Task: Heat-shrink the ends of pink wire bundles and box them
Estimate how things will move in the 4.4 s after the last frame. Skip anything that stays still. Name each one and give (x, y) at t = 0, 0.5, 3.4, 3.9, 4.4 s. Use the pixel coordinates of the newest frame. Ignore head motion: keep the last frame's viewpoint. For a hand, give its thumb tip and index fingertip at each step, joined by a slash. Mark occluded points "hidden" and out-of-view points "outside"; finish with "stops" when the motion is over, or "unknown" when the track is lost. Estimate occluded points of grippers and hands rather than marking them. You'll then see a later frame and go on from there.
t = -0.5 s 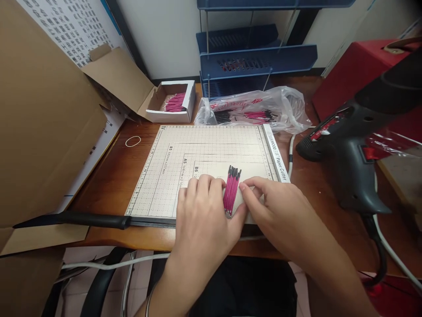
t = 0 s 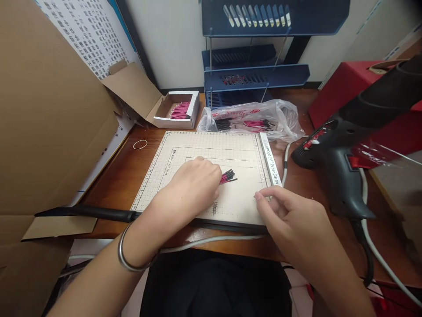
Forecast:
left hand: (209, 181)/(209, 187) (201, 176)/(201, 185) (268, 123)/(264, 119) (261, 118)/(258, 117) (244, 118)/(247, 116)

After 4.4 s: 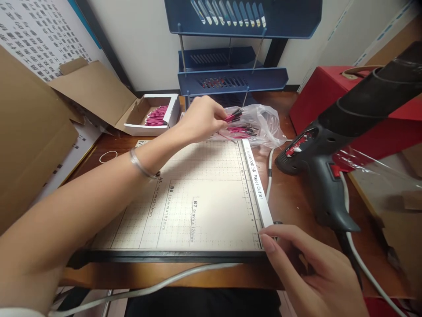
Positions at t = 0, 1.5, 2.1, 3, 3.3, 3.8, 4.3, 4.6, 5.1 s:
bundle of pink wires with black tips: (228, 119) (220, 200) (224, 203) (236, 202) (233, 201) (236, 204) (237, 205) (239, 210) (237, 212)
left hand: (225, 126)/(227, 123) (247, 235)/(232, 198) (245, 247)/(232, 208) (252, 219)/(236, 188) (264, 228)/(246, 192) (250, 220)/(233, 186) (231, 198)/(234, 185) (237, 203)/(236, 207) (236, 206)/(236, 211)
right hand: (265, 240)/(261, 245) (246, 205)/(240, 196) (254, 201)/(249, 205) (254, 193)/(248, 194) (254, 193)/(250, 195) (258, 191)/(252, 189) (253, 193)/(252, 197) (255, 198)/(251, 201) (247, 204)/(245, 211)

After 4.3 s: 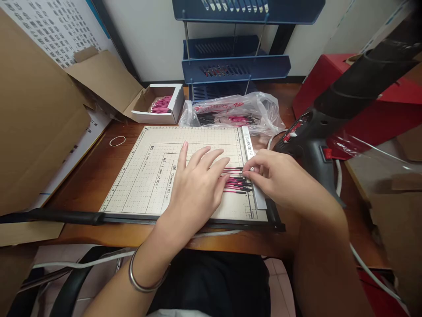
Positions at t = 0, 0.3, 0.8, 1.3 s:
left hand: (226, 173)/(230, 163) (231, 177)/(230, 182) stops
right hand: (248, 172)/(247, 177) (247, 173)/(244, 177) (239, 176)/(237, 183) (238, 173)/(238, 179)

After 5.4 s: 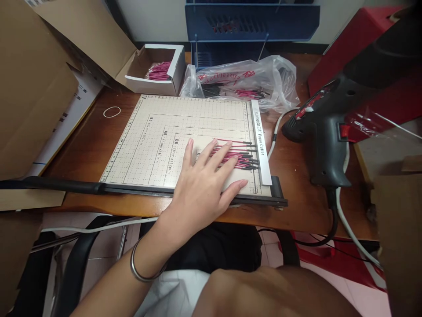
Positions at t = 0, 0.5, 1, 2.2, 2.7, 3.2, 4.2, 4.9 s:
left hand: (245, 180)/(238, 159) (249, 181)/(241, 160) (250, 181)/(242, 158) (243, 181)/(236, 158) (233, 181)/(228, 159) (222, 161)/(224, 153) (222, 154)/(221, 162) (218, 156)/(219, 161)

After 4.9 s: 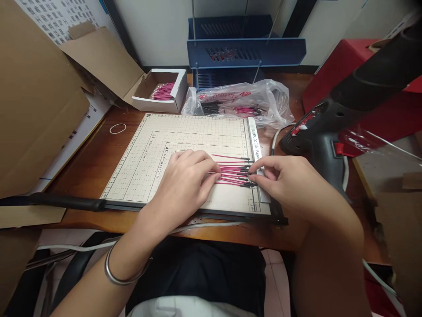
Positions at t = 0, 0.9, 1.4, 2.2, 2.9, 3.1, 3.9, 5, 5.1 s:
left hand: (217, 173)/(218, 177) (229, 178)/(231, 164) (228, 177)/(229, 179) (226, 175)/(227, 180) (222, 176)/(224, 178) (224, 178)/(225, 177) (225, 185)/(222, 164) (263, 211)/(247, 177) (267, 213)/(249, 178)
right hand: (253, 177)/(250, 176) (263, 177)/(260, 181) (254, 182)/(244, 180) (252, 175)/(252, 182) (246, 178)/(243, 180) (246, 178)/(243, 179) (244, 175)/(241, 175) (265, 161)/(265, 148) (263, 165)/(262, 149)

